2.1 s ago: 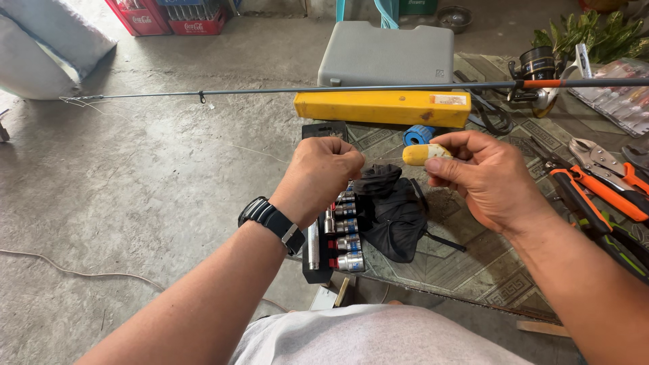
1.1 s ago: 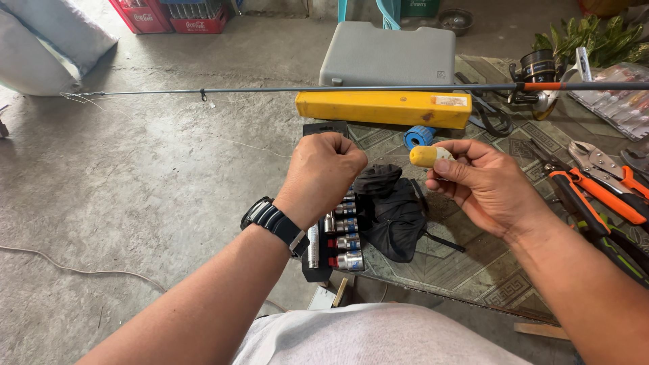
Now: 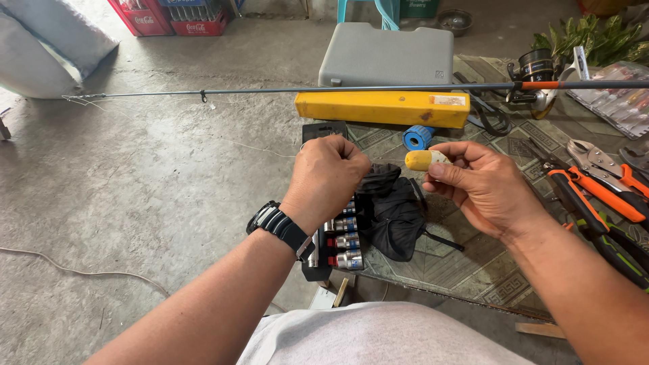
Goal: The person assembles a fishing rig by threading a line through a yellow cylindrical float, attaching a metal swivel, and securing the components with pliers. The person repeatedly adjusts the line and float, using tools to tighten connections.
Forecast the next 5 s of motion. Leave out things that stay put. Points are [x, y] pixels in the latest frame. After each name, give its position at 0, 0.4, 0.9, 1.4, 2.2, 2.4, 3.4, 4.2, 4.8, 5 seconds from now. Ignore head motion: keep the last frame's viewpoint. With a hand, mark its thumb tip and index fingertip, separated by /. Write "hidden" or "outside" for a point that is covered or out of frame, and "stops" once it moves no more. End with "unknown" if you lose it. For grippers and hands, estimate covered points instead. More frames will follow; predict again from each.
yellow and white cylindrical float: [427, 160] [423, 160] [408, 164] [394, 165] [344, 151] [328, 143] [317, 140] [312, 134] [313, 117] [292, 112]
thin clear fishing line: [272, 153] [274, 156] [274, 157] [276, 156] hidden hidden hidden hidden [371, 159] [368, 165]
left hand: [364, 161]/[359, 170] [365, 162]/[365, 174] [377, 163]/[374, 176] [379, 174]/[375, 163] [336, 158]/[338, 147] [318, 151]/[322, 141] [316, 134]/[331, 152] [300, 117]/[322, 134] [300, 101]/[323, 114] [279, 94]/[295, 108]
right hand: [439, 162]/[430, 153] [434, 164]/[426, 153] [420, 167]/[412, 154] [404, 173]/[397, 154] [438, 142]/[431, 146] [438, 108]/[440, 118] [321, 162]/[329, 158] [405, 139]/[383, 143] [414, 169]/[408, 176] [413, 178]/[410, 187]

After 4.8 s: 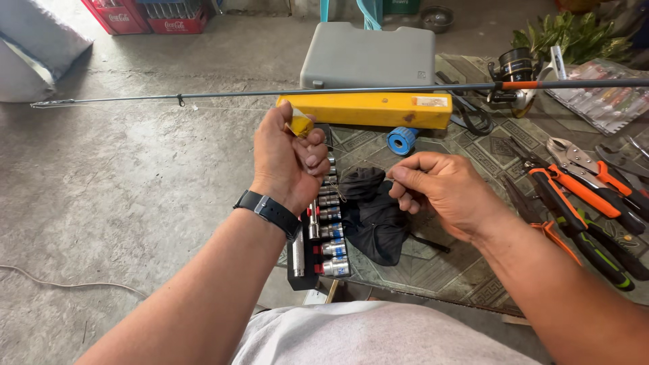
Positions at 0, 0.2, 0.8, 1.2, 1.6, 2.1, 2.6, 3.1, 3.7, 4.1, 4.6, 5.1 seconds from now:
yellow and white cylindrical float: [296, 121] [275, 116] [215, 130] [211, 141] [215, 150] [207, 153] [221, 190] [178, 204] [202, 196] [188, 215] [181, 216] [176, 210]
thin dark tapered stick: hidden hidden [406, 179] [406, 179] [421, 180] [342, 163] [206, 133] [158, 158] [214, 152] [188, 138] hidden hidden
thin clear fishing line: [357, 162] [354, 168] [340, 181] [320, 188] [303, 196] [295, 197] [251, 211] [198, 227] [267, 227] [228, 199] [181, 165] [176, 167]
left hand: [283, 105]/[306, 118] [260, 98]/[277, 112] [181, 115]/[217, 124] [197, 133]/[207, 127] [201, 136]/[213, 132] [194, 141]/[205, 135] [206, 172]/[223, 169] [158, 185]/[179, 182] [186, 171]/[207, 171] [175, 192]/[190, 189] [170, 192]/[184, 191] [163, 189]/[175, 187]
right hand: [400, 172]/[394, 178] [400, 180]/[397, 189] [389, 202]/[387, 210] [393, 213]/[390, 219] [430, 182]/[435, 173] [429, 168]/[430, 163] [212, 145]/[204, 144] [167, 170]/[160, 166] [177, 145]/[175, 135] [201, 157]/[181, 153] [187, 146]/[191, 145] [184, 153]/[188, 154]

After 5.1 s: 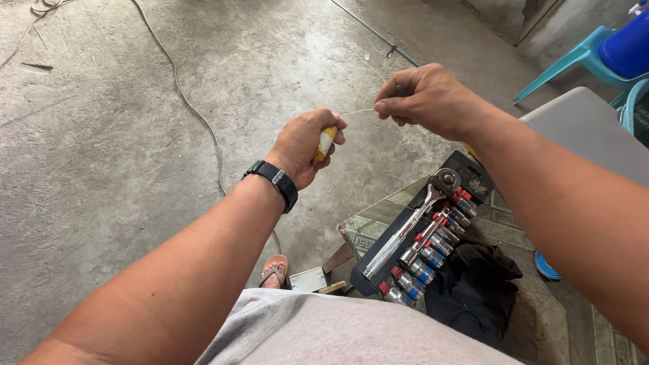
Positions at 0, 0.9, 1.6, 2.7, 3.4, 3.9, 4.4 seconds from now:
yellow and white cylindrical float: [326, 143] [337, 138] hidden [334, 132] [335, 142] stops
thin dark tapered stick: hidden [390, 126] [392, 123] [372, 104] [385, 107] [411, 103] [380, 90]
thin clear fishing line: [358, 112] [358, 111] [363, 111] [346, 108] [356, 112] [373, 172] [370, 168]
left hand: [333, 120]/[342, 125] [354, 113]/[361, 118] [360, 115]/[359, 112] [340, 100]/[342, 99] [352, 107]/[354, 106] [343, 109]/[343, 111] [343, 108]/[344, 110]
right hand: [376, 107]/[374, 109] [360, 103]/[361, 109] [365, 103]/[369, 109] [348, 111]/[347, 106] [358, 108]/[357, 116] [406, 65]/[388, 77] [403, 62]/[388, 81]

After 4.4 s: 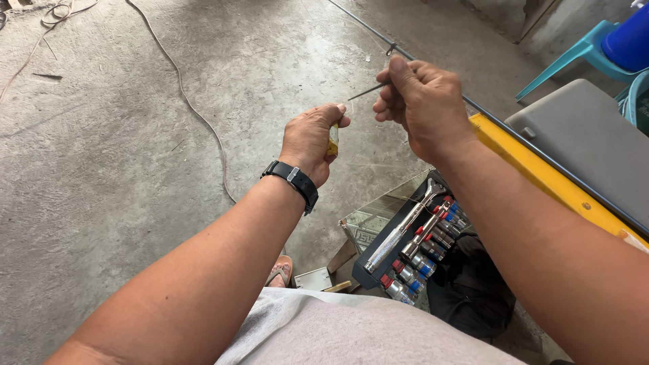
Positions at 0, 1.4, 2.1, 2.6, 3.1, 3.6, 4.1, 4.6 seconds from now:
yellow and white cylindrical float: [333, 141] [331, 140] [342, 150] [337, 136] [340, 130] [343, 125] [351, 155] [349, 156]
thin dark tapered stick: [376, 87] [374, 87] [365, 104] [359, 118] [367, 121] [370, 123] [372, 124] hidden
thin clear fishing line: [369, 165] [367, 162] [349, 144] [343, 129] hidden hidden hidden hidden
left hand: [341, 107]/[342, 109] [338, 105]/[339, 108] [357, 111]/[360, 113] [337, 96]/[342, 95] [369, 125]/[362, 127] [362, 118]/[358, 126] [370, 125]/[365, 109] [363, 115]/[367, 120]
right hand: [398, 59]/[384, 78] [395, 64]/[379, 84] [371, 80]/[359, 94] [373, 94]/[365, 107] [368, 104]/[362, 114] [368, 117]/[366, 124] [373, 117]/[374, 131] [365, 107]/[363, 129]

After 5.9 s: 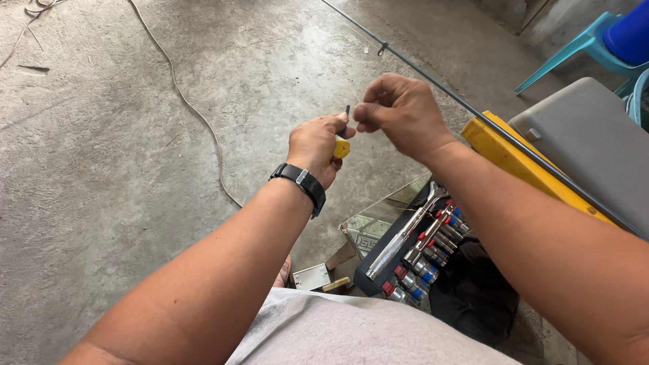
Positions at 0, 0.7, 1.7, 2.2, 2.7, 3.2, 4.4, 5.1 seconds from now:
yellow and white cylindrical float: [341, 148] [334, 142] [343, 139] [348, 150] [345, 135] [346, 129] [339, 126] [335, 120]
thin dark tapered stick: [346, 124] [341, 127] [349, 122] [360, 109] [347, 104] [352, 107] [346, 111] [349, 116]
thin clear fishing line: [354, 121] [355, 120] [351, 116] [361, 106] [354, 103] [358, 105] [359, 105] [384, 118]
left hand: [343, 114]/[348, 116] [338, 114]/[339, 118] [344, 112]/[350, 112] [358, 109]/[358, 108] [344, 92]/[346, 93] [344, 93]/[353, 90] [342, 95]/[348, 99] [341, 94]/[347, 100]
right hand: [358, 107]/[360, 106] [367, 125]/[369, 118] [352, 121]/[349, 115] [367, 100]/[366, 108] [362, 106]/[357, 103] [367, 110]/[362, 109] [360, 105]/[353, 101] [353, 111]/[351, 103]

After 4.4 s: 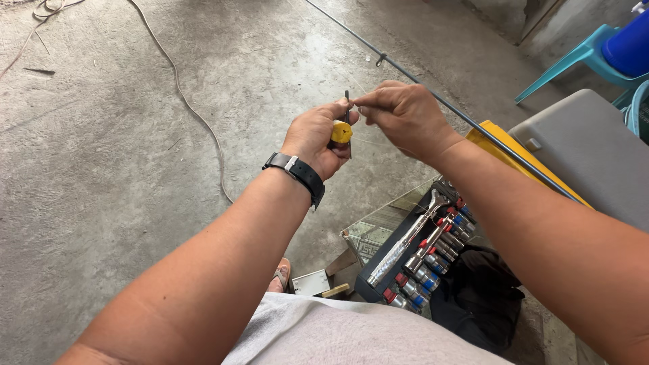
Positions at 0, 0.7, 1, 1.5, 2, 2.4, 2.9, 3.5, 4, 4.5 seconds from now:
yellow and white cylindrical float: [341, 132] [336, 126] [340, 131] [347, 146] [342, 132] [348, 141] [353, 151] [360, 159] [370, 150] [376, 148]
thin dark tapered stick: [348, 118] [351, 122] [351, 116] [363, 104] [345, 98] [349, 107] [364, 125] [365, 139] [374, 132] [379, 135]
thin clear fishing line: [360, 112] [385, 124] [358, 108] [364, 102] [353, 108] hidden hidden hidden [384, 168] [415, 180]
left hand: [343, 102]/[349, 105] [343, 101]/[348, 106] [347, 99]/[352, 103] [359, 105]/[363, 104] [341, 91]/[345, 90] [346, 102]/[349, 103] [366, 111]/[371, 113] [371, 118]/[376, 123] [376, 109]/[377, 110] [376, 115]/[376, 113]
right hand: [361, 112]/[354, 107] [354, 118]/[352, 109] [363, 109]/[363, 114] [370, 97]/[369, 110] [364, 110]/[359, 111] [359, 120]/[371, 110] [372, 119]/[363, 109] [374, 128]/[369, 100] [399, 183]/[388, 197] [439, 214]/[428, 224]

